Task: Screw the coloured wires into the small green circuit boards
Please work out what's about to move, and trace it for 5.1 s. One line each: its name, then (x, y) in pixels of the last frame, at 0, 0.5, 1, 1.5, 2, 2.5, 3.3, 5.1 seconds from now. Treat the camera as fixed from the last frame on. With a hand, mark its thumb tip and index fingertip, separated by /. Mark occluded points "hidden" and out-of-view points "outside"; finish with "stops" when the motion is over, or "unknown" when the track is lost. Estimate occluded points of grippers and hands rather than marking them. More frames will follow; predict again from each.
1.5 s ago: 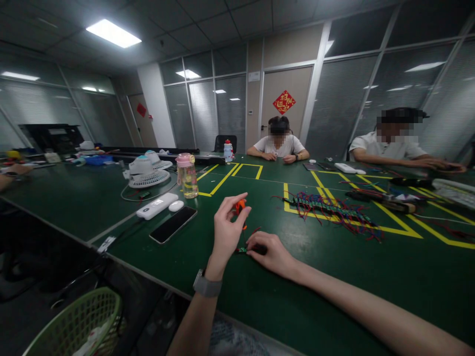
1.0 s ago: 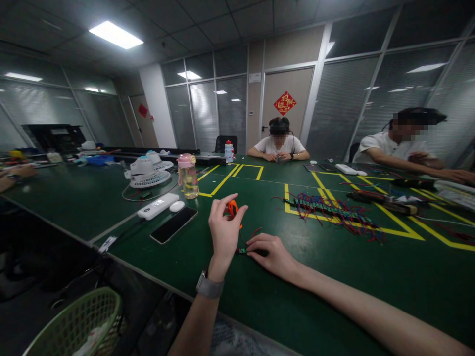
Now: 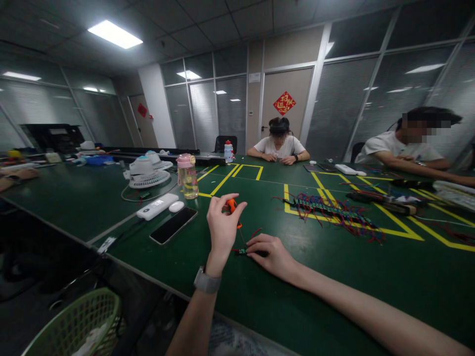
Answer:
orange and black screwdriver: (235, 215) (223, 240) (224, 252) (223, 253) (214, 241) (222, 249) (229, 250) (221, 243)
left hand: (244, 203)/(239, 196) (247, 249)/(245, 237) (237, 256)/(242, 252) (238, 256)/(241, 253) (240, 253)/(237, 253) (242, 264)/(243, 266) (244, 258)/(246, 255) (250, 250)/(247, 250)
right hand: (250, 253)/(246, 256) (249, 254)/(246, 257) (248, 253)/(245, 260) (250, 253)/(249, 258) (250, 254)/(251, 260) (253, 257)/(252, 265) (257, 248)/(260, 253) unknown

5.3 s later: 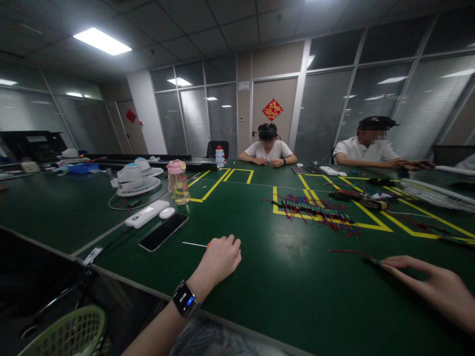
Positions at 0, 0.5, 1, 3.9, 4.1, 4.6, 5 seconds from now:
small green circuit board with wires: (374, 261) (373, 262) (377, 246) hidden hidden hidden hidden
right hand: (385, 272)/(384, 267) (384, 271)/(381, 270) (392, 259)/(384, 250) (355, 210)/(354, 209) (332, 203)/(329, 201) (280, 205)/(277, 204) (277, 206)/(275, 204)

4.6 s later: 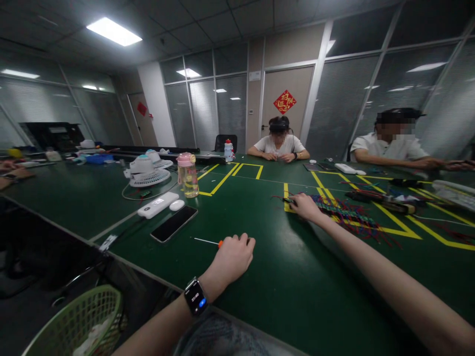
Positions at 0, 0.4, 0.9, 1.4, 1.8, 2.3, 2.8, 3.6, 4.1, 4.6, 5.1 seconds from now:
orange and black screwdriver: (222, 244) (222, 244) (222, 244) (221, 244) (222, 238) (263, 217) (267, 225) (276, 226) (253, 210) (247, 211) (246, 211)
small green circuit board with wires: (289, 201) (286, 201) (284, 203) (280, 204) (263, 232) (267, 262) (266, 260) (269, 257) (251, 237) (245, 238) (245, 238)
left hand: (251, 252)/(249, 245) (252, 252)/(251, 244) (252, 253)/(250, 245) (253, 253)/(251, 244) (255, 245)/(253, 240) (265, 197)/(266, 192) (271, 213)/(272, 205) (277, 217)/(286, 211) (255, 200)/(260, 197) (247, 195)/(254, 190) (246, 195)/(252, 188)
right hand: (292, 203)/(288, 201) (288, 203)/(286, 201) (289, 203)/(285, 203) (284, 205)/(281, 205) (272, 232)/(266, 232) (272, 265)/(269, 263) (271, 264)/(268, 260) (269, 261)/(266, 257) (251, 241)/(246, 240) stops

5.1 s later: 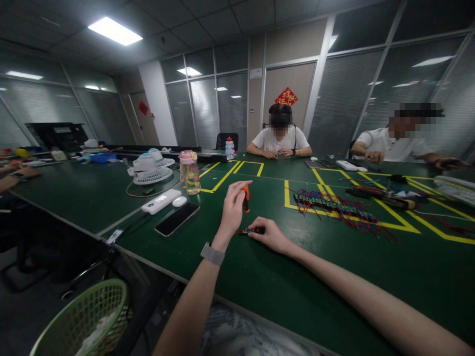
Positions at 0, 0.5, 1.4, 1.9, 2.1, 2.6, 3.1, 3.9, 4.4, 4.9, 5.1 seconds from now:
left hand: (246, 190)/(252, 183) (245, 190)/(252, 183) (243, 188)/(248, 180) (249, 192)/(253, 185) (251, 192)/(254, 184) (199, 219)/(190, 207) (183, 224)/(176, 210) (173, 230)/(169, 220) (170, 238)/(164, 222) (169, 238)/(165, 226) (169, 239)/(165, 228)
right hand: (250, 234)/(246, 231) (250, 234)/(247, 232) (250, 234)/(246, 232) (247, 223)/(247, 214) (245, 214)/(244, 214) (244, 215)/(240, 220) stops

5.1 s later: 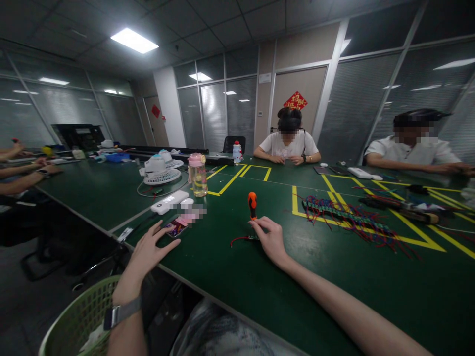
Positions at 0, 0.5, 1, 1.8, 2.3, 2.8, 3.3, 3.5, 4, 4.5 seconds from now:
smartphone: (183, 222) (183, 222) (183, 222) (183, 222) (183, 222) (185, 218) (186, 205) stops
left hand: (176, 240)/(172, 229) (175, 239)/(171, 226) (175, 239)/(172, 229) (176, 237)/(163, 215) (182, 233)/(177, 218) (189, 223)/(184, 203) (191, 217)/(186, 196) (195, 216)/(187, 197) stops

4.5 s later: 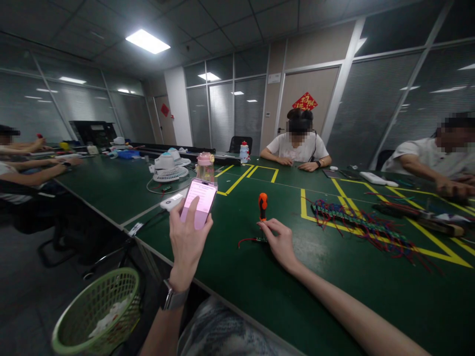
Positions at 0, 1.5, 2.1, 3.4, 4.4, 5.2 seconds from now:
smartphone: (197, 205) (193, 210) (191, 223) (188, 226) stops
left hand: (206, 215)/(197, 197) (200, 220)/(186, 207) (194, 230)/(191, 216) (268, 199)/(274, 190) (266, 194)/(273, 188) (270, 198)/(275, 193)
right hand: (261, 224)/(256, 226) (261, 225)/(257, 226) (261, 224)/(257, 227) (261, 224)/(257, 229) (265, 241)/(262, 241) (266, 243)/(262, 240)

